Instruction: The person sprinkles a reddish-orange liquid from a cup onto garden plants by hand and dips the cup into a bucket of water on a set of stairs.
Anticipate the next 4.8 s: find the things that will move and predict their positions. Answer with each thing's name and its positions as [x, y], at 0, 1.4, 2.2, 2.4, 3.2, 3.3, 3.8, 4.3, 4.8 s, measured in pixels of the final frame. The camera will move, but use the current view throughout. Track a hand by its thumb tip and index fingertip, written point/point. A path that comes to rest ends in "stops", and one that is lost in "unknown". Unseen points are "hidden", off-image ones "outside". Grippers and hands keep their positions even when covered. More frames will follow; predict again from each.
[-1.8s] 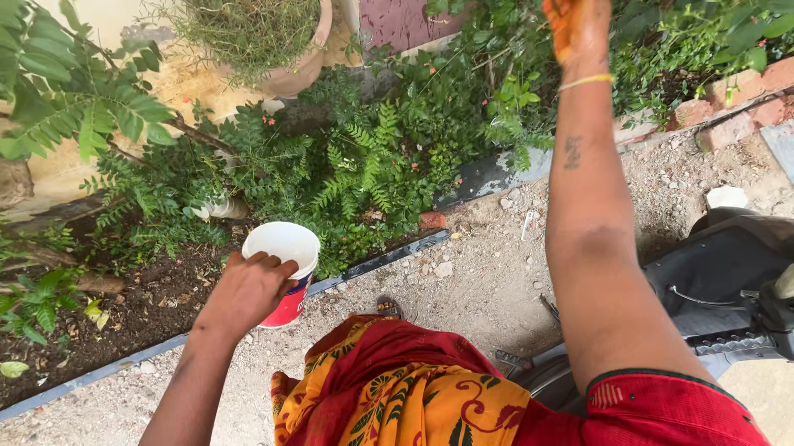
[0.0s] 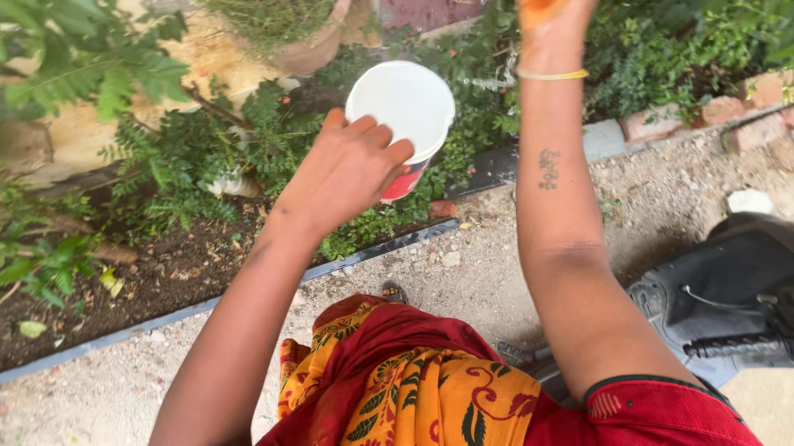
red and white plastic cup: [398, 128] [194, 376] [184, 320] [182, 375] [278, 261] [272, 276] [282, 300] [199, 238] [247, 375]
left hand: [400, 171]/[397, 163] [212, 363]/[213, 348] [201, 343]/[197, 331] [196, 363]/[198, 351] [281, 290]/[290, 273] [278, 297]/[285, 283] [321, 272]/[322, 280] [225, 278]/[222, 253] [257, 335]/[259, 325]
right hand: outside [293, 81]/[283, 76] unknown

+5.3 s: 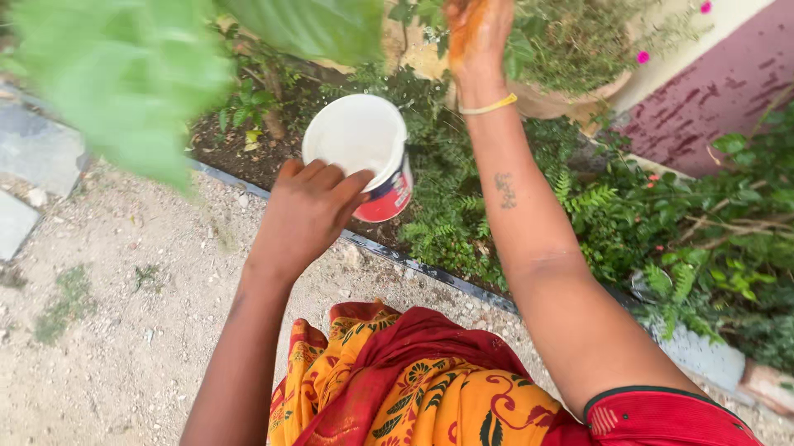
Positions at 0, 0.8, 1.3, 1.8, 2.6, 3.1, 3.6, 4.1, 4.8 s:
red and white plastic cup: [360, 155] [102, 372] [15, 435] [65, 151] outside outside outside outside outside
left hand: [361, 199]/[367, 176] [102, 377]/[99, 359] [21, 397]/[40, 387] [139, 133]/[139, 130] outside outside outside outside outside
right hand: outside [397, 61]/[396, 54] [332, 144]/[331, 143] [189, 32]/[181, 42] [75, 22]/[53, 14] outside outside outside outside

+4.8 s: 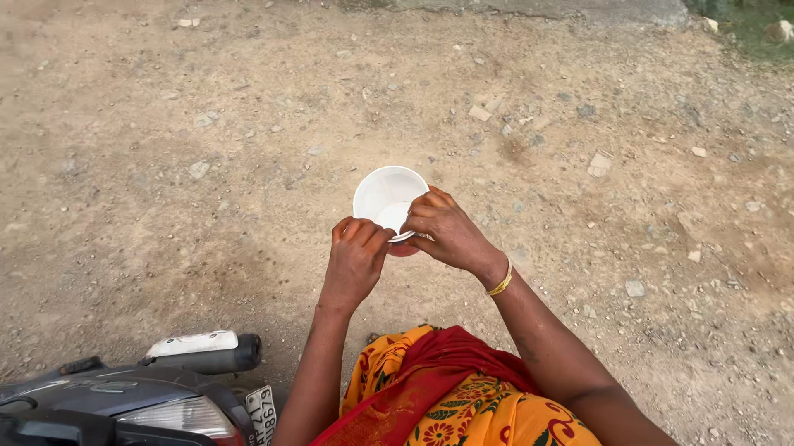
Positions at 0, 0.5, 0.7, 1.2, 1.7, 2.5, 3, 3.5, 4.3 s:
red and white plastic cup: [392, 208] [311, 107] [290, 58] outside outside outside outside outside outside
left hand: [385, 238]/[390, 229] [310, 137]/[313, 128] [292, 89]/[295, 80] [237, 24]/[237, 17] [90, 10]/[87, 3] outside outside outside outside
right hand: [408, 243]/[406, 233] [332, 135]/[327, 126] [316, 85]/[308, 76] [256, 19]/[247, 12] [110, 2]/outside outside outside outside outside

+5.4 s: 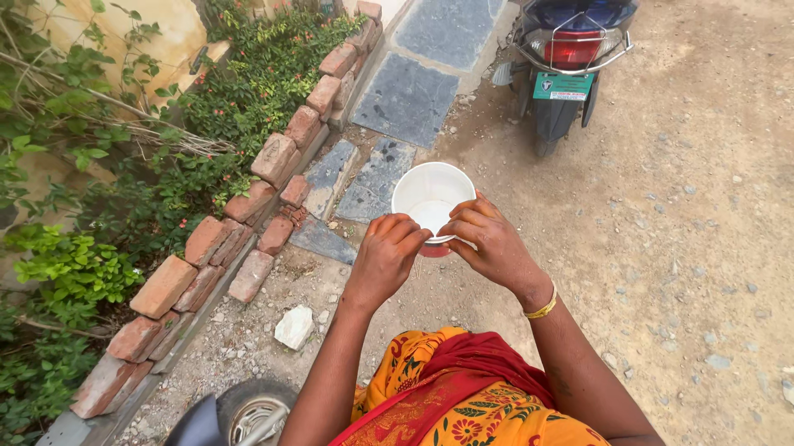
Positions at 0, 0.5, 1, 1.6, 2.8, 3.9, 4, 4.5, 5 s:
red and white plastic cup: [433, 207] [455, 76] outside outside outside outside outside outside outside
left hand: [418, 245]/[427, 231] [446, 109]/[452, 96] outside outside outside outside outside outside outside
right hand: [447, 249]/[442, 237] [468, 107]/[464, 96] outside outside outside outside outside outside outside

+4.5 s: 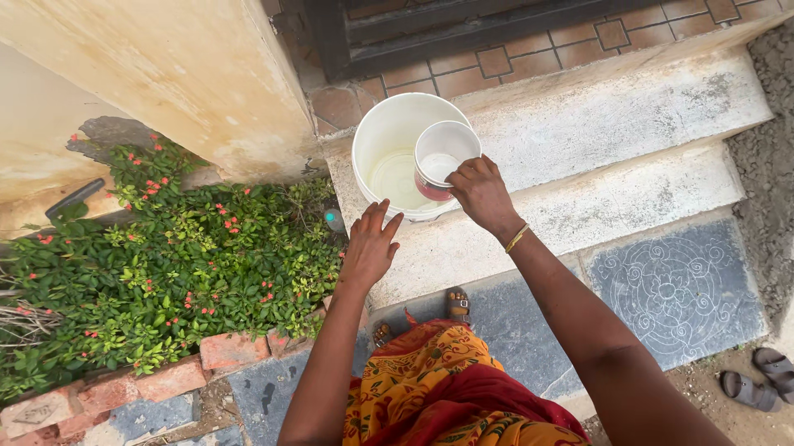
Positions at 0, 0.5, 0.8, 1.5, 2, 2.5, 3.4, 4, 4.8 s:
red and white plastic cup: [445, 159] [412, 171] [408, 186] [413, 184] [389, 167] [386, 136] [205, 432] outside outside
left hand: [398, 246]/[401, 214] [397, 218]/[390, 204] [396, 218]/[394, 204] [394, 216]/[396, 203] [396, 221]/[395, 204] [424, 218]/[382, 177] outside/[198, 384] outside outside
right hand: [452, 191]/[451, 182] [418, 182]/[415, 179] [419, 199]/[416, 196] [403, 190]/[397, 187] [395, 176]/[393, 175] [406, 157]/[404, 153] outside outside outside

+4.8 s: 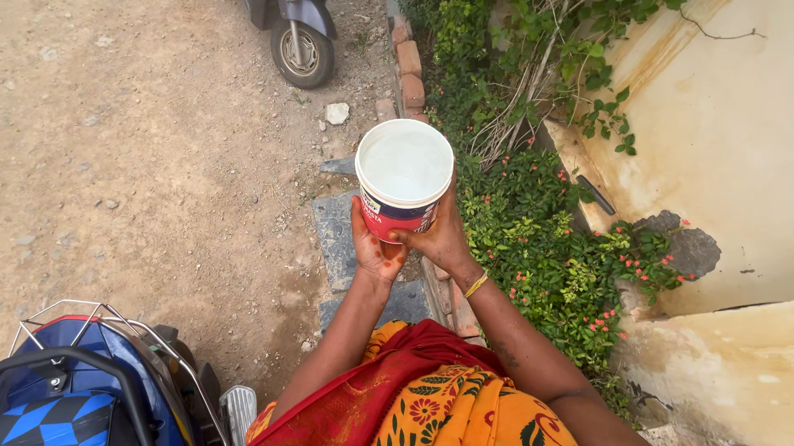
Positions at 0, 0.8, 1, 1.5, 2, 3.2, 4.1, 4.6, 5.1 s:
red and white plastic cup: [403, 178] [288, 78] [256, 61] outside outside outside outside outside outside
left hand: [352, 199]/[392, 183] [243, 101]/[284, 91] [214, 85]/[256, 76] [192, 8]/[229, 3] outside outside outside outside outside
right hand: [388, 239]/[443, 158] [264, 121]/[308, 67] [237, 101]/[273, 49] [209, 12]/outside outside outside outside outside outside

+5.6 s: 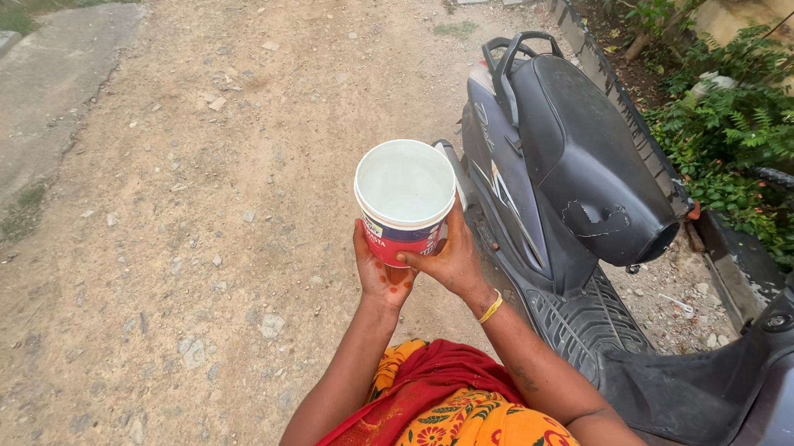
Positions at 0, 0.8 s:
red and white plastic cup: [404, 201] [392, 33]
left hand: [357, 225]/[394, 209] [357, 52]/[385, 46]
right hand: [395, 259]/[442, 181] [388, 69]/[420, 14]

